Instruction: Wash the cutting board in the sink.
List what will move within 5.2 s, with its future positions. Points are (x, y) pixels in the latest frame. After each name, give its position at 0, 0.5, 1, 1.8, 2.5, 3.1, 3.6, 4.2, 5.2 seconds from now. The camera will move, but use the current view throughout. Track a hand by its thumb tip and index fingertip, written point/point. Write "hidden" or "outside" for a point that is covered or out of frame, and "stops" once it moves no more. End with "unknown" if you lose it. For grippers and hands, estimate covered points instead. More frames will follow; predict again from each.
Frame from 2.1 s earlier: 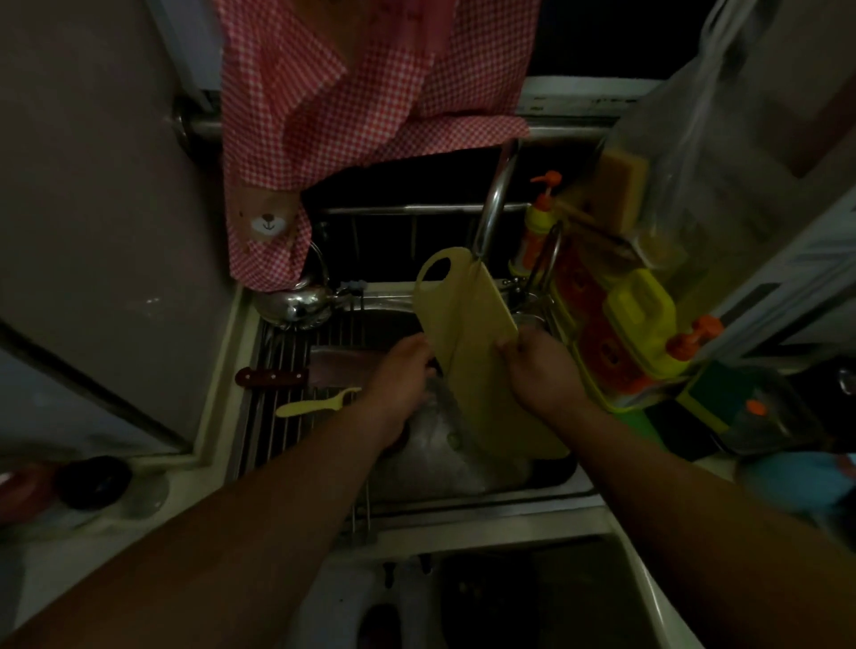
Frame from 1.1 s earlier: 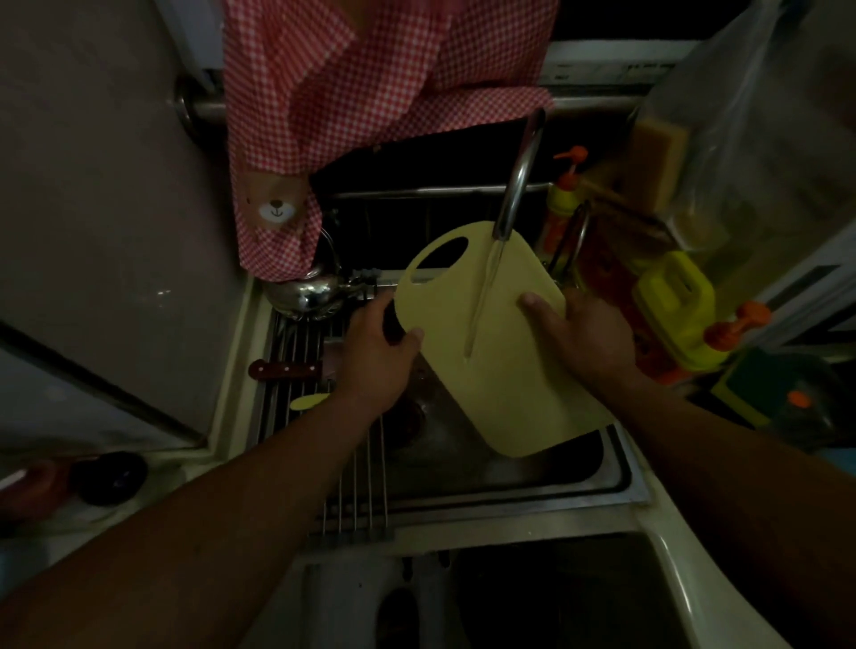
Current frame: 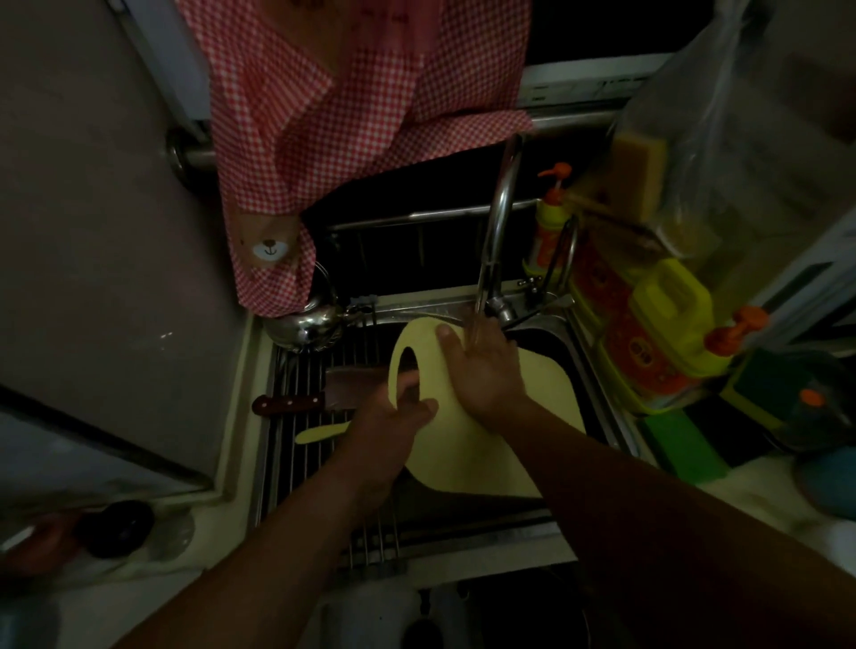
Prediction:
yellow plastic cutting board: (479, 415) (442, 397) (441, 378) (479, 373) (463, 351) (498, 339) (488, 346) (452, 357) (463, 383)
left hand: (429, 403)/(442, 380) (395, 387)/(400, 362) (387, 378)/(388, 353) (408, 326)/(425, 347) (476, 368)/(461, 352) (506, 354)/(479, 338) (475, 396)/(419, 373) (426, 379)/(418, 383) (471, 384)/(471, 381)
right hand: (446, 327)/(471, 307) (475, 327)/(487, 314) (453, 367)/(466, 337) (536, 397)/(527, 401) (492, 357)/(483, 373) (535, 340)/(528, 361) (537, 318)/(530, 339) (485, 425)/(495, 400) (512, 440)/(505, 410)

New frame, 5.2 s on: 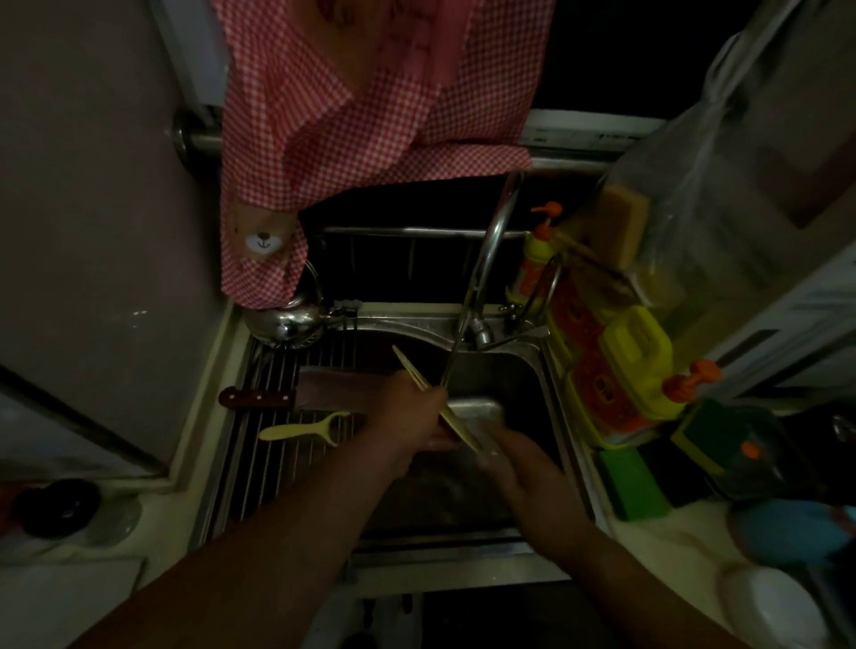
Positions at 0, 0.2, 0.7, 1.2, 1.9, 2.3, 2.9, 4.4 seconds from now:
yellow plastic cutting board: (436, 399) (465, 393) (455, 401) (469, 445) (451, 410) (461, 422) (474, 439) (287, 386)
left hand: (444, 400)/(444, 398) (485, 399)/(478, 385) (482, 388)/(475, 396) (455, 452)/(459, 432) (436, 416)/(437, 405) (443, 455)/(443, 444) (436, 451)/(439, 463) (214, 401)/(236, 405)
right hand: (477, 460)/(473, 430) (475, 466)/(473, 402) (481, 465)/(459, 426) (492, 501)/(484, 444) (477, 507)/(484, 476) (492, 459)/(507, 414) (516, 438)/(518, 433) (505, 403)/(503, 401)

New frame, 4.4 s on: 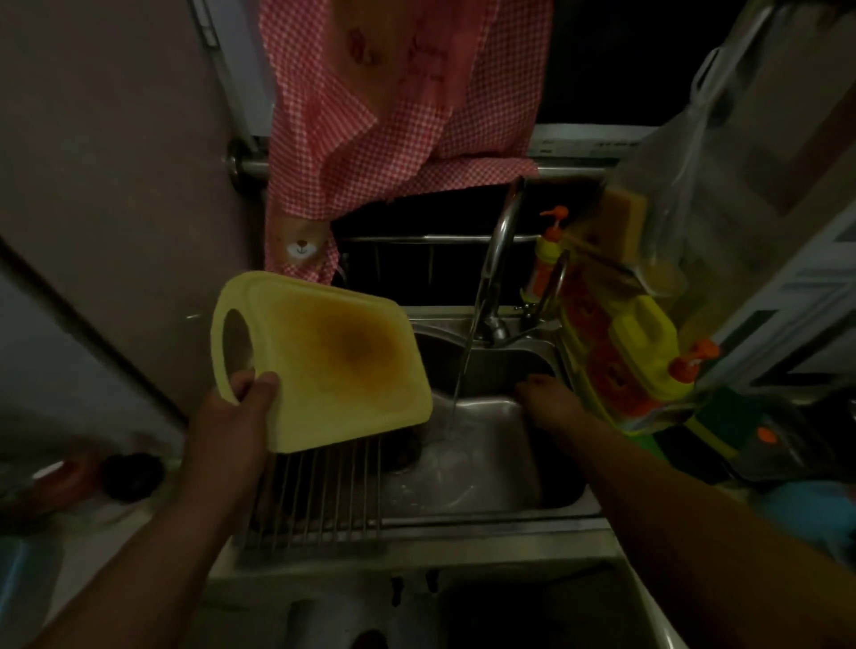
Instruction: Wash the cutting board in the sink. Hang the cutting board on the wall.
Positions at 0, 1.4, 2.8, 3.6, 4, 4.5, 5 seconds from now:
yellow plastic cutting board: (328, 361) (302, 405) (297, 428) (258, 460) (275, 456) (206, 436) (215, 416)
left hand: (269, 372)/(287, 375) (324, 398)/(349, 402) (247, 390)/(241, 369) (275, 443)/(290, 439) (236, 435)/(263, 408) (194, 394)/(205, 393) (188, 376)/(221, 356)
right hand: (521, 390)/(520, 389) (349, 480)/(329, 418) (349, 413)/(345, 401) (309, 522)/(287, 458) (392, 471)/(387, 477) (368, 441)/(367, 445) (356, 413)/(351, 404)

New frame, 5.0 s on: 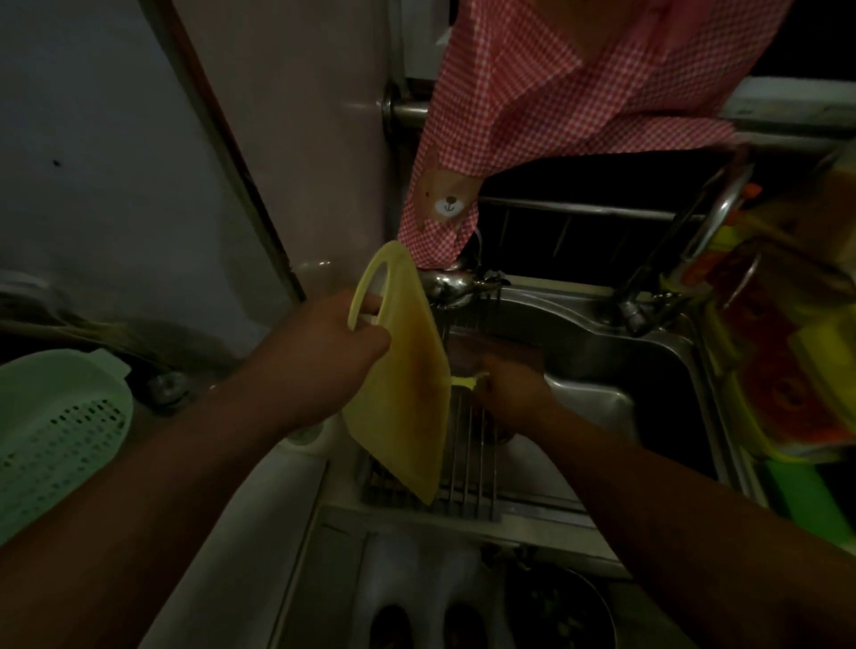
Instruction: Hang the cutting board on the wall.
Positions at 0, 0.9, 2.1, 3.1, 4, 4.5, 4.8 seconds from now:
yellow plastic cutting board: (400, 375) (433, 409) (459, 468) (463, 474) stops
cleaver with wooden handle: (476, 352) (476, 352) (476, 352) (476, 352) (484, 346) (601, 364) (590, 397)
yellow Y-shaped peeler: (468, 381) (477, 373) (458, 396) (472, 389) stops
left hand: (387, 332)/(404, 314) (409, 362)/(407, 359) (394, 470)/(372, 422) (425, 368)/(426, 339) (464, 378)/(446, 360) (495, 407)/(486, 385) (492, 408)/(493, 409)
right hand: (480, 383)/(473, 373) (478, 385)/(479, 382) (474, 389)/(459, 365) (503, 372)/(496, 362) (543, 371)/(533, 395) (607, 394)/(606, 362) (620, 427)/(600, 378)

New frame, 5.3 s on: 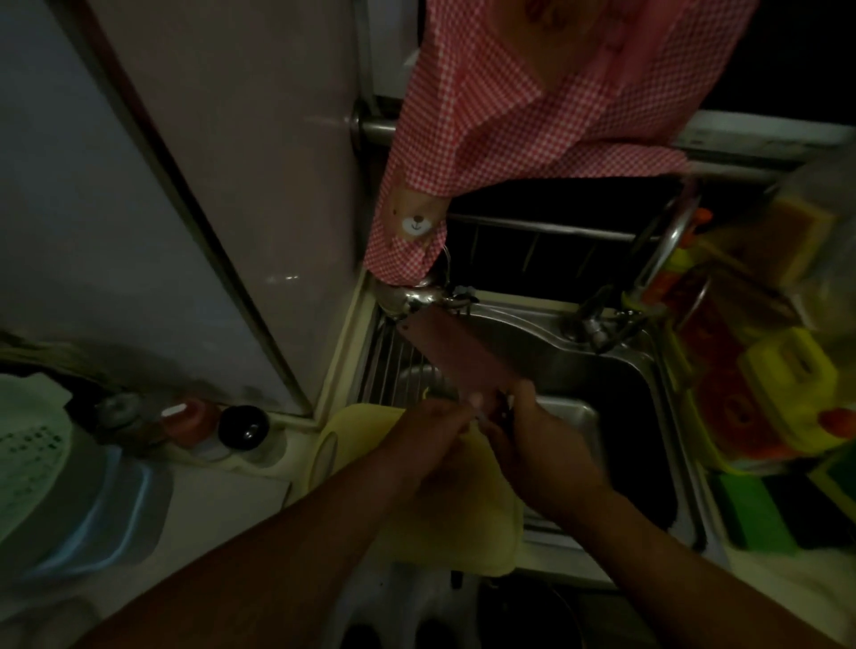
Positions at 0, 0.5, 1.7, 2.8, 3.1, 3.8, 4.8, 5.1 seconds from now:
cleaver with wooden handle: (465, 361) (480, 391) (509, 370) (521, 333) (516, 317) (543, 391) hidden hidden
left hand: (480, 394)/(479, 429) (398, 324)/(402, 336) (430, 379)/(431, 388) (410, 382)/(390, 352) (405, 419)/(393, 372) (504, 440)/(503, 390) unknown
right hand: (482, 421)/(502, 396) (496, 424)/(502, 419) (527, 399)/(513, 423) (552, 415)/(550, 366) (561, 399)/(529, 357) (566, 402)/(559, 387) unknown

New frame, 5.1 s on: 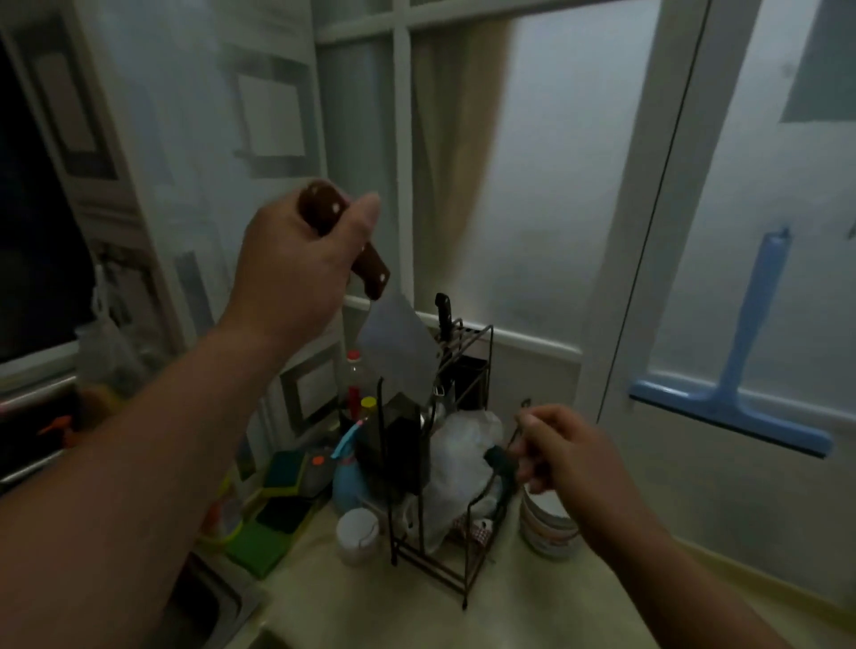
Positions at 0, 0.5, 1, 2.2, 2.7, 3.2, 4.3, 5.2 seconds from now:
cleaver with wooden handle: (392, 325) (462, 311) (461, 337) hidden hidden hidden hidden hidden
yellow Y-shaped peeler: outside outside outside outside outside outside (90, 279) (112, 310)
left hand: (368, 197)/(355, 243) (479, 231)/(457, 246) (472, 307)/(445, 295) outside outside outside outside outside
right hand: (528, 420)/(515, 426) (570, 415)/(558, 424) (539, 412)/(530, 423) outside outside outside (95, 288)/(101, 306) (97, 426)/(104, 445)

